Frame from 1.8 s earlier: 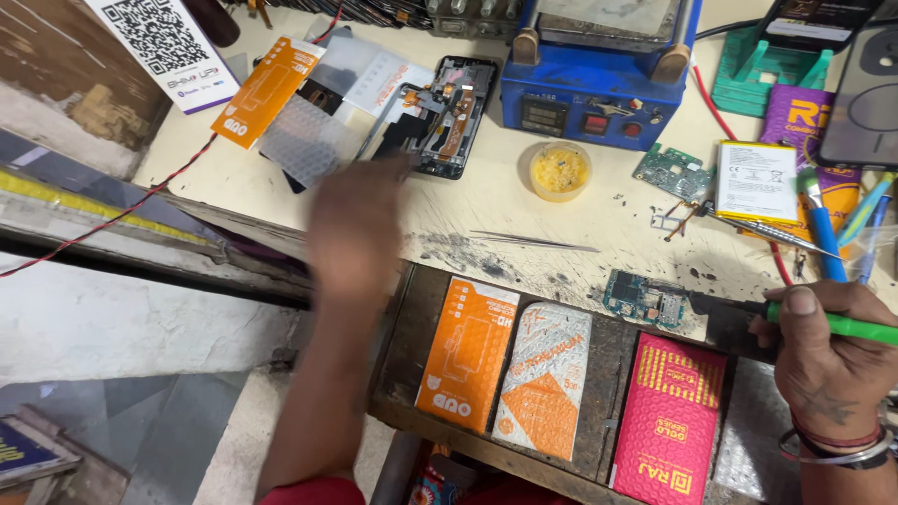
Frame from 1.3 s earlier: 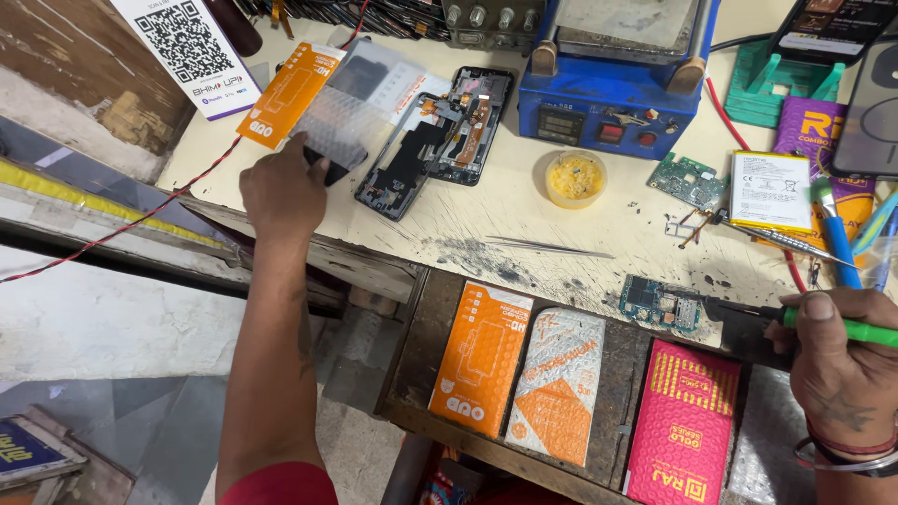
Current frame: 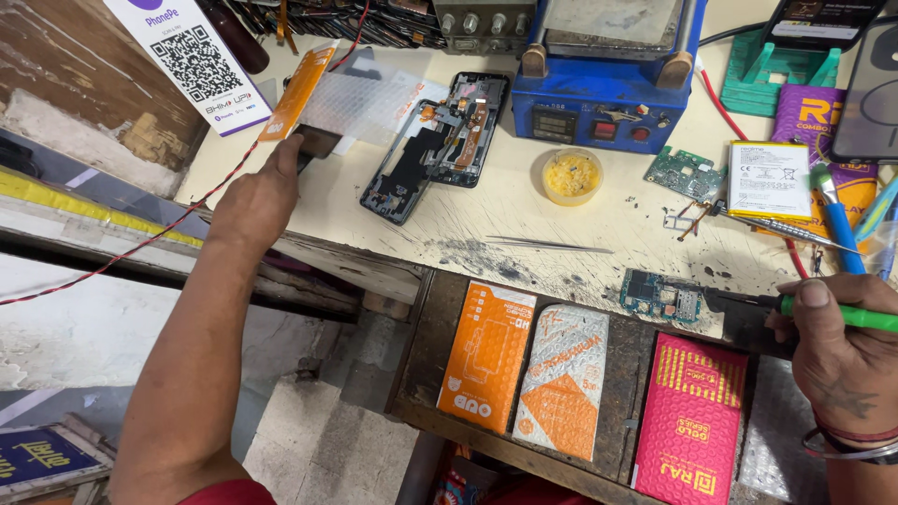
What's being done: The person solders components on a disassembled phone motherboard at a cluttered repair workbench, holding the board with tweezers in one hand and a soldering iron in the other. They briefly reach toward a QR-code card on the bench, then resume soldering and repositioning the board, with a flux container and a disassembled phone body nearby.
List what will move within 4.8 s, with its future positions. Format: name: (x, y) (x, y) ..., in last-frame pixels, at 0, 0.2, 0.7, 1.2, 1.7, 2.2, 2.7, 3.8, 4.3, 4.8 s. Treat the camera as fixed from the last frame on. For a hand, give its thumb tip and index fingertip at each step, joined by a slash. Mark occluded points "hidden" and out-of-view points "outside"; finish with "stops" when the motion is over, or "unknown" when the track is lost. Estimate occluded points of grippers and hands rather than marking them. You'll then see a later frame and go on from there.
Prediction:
green soldering iron: (811, 310) (804, 310) (789, 316) (817, 305) (826, 312) (836, 314) stops
phone display panel with orange flex cable: (317, 129) (286, 138) (285, 184) outside outside outside outside outside outside outside
clear bubble wrap sleeve: (345, 102) (342, 90) (376, 85) stops
left hand: (282, 184)/(288, 137) (256, 172)/(254, 131) (245, 193)/(244, 179) outside outside (596, 131)/(624, 50) (647, 140)/(650, 87) (660, 13)/outside (636, 132)/(641, 77) (620, 125)/(636, 84)
right hand: (811, 283)/(800, 310) (802, 285)/(793, 311) (799, 285)/(781, 305) (791, 275)/(775, 287) (788, 280)/(773, 291) (798, 281)/(781, 294) stops

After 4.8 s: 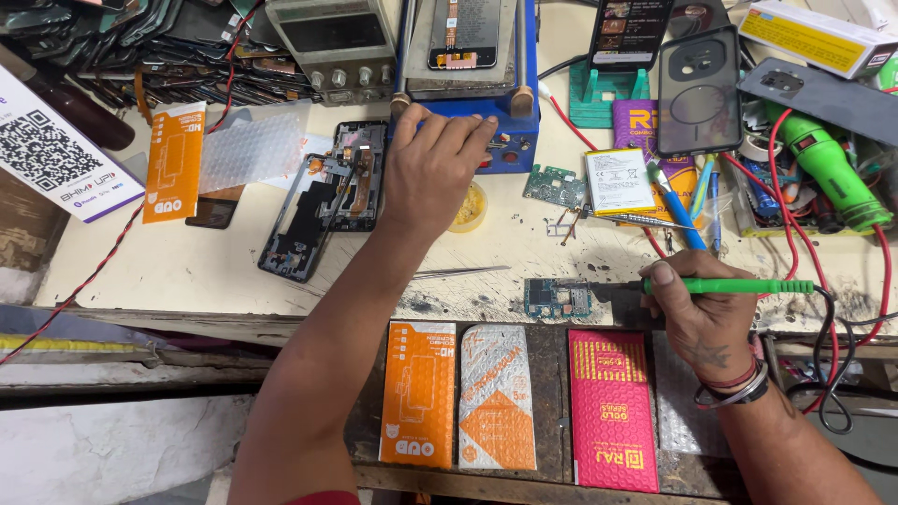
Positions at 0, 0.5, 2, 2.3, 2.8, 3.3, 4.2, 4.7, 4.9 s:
metal tweezers: (456, 271) (456, 271) (461, 273) (427, 273) (498, 267) (508, 270) (503, 276) (505, 289) (506, 290)
left hand: (487, 153)/(490, 116) (514, 159)/(496, 126) (438, 304)/(441, 278) (456, 284)/(459, 289) (523, 283)/(519, 271) (529, 285)/(525, 278) (526, 290)/(518, 283) (525, 302)/(516, 288) (524, 304)/(515, 291)

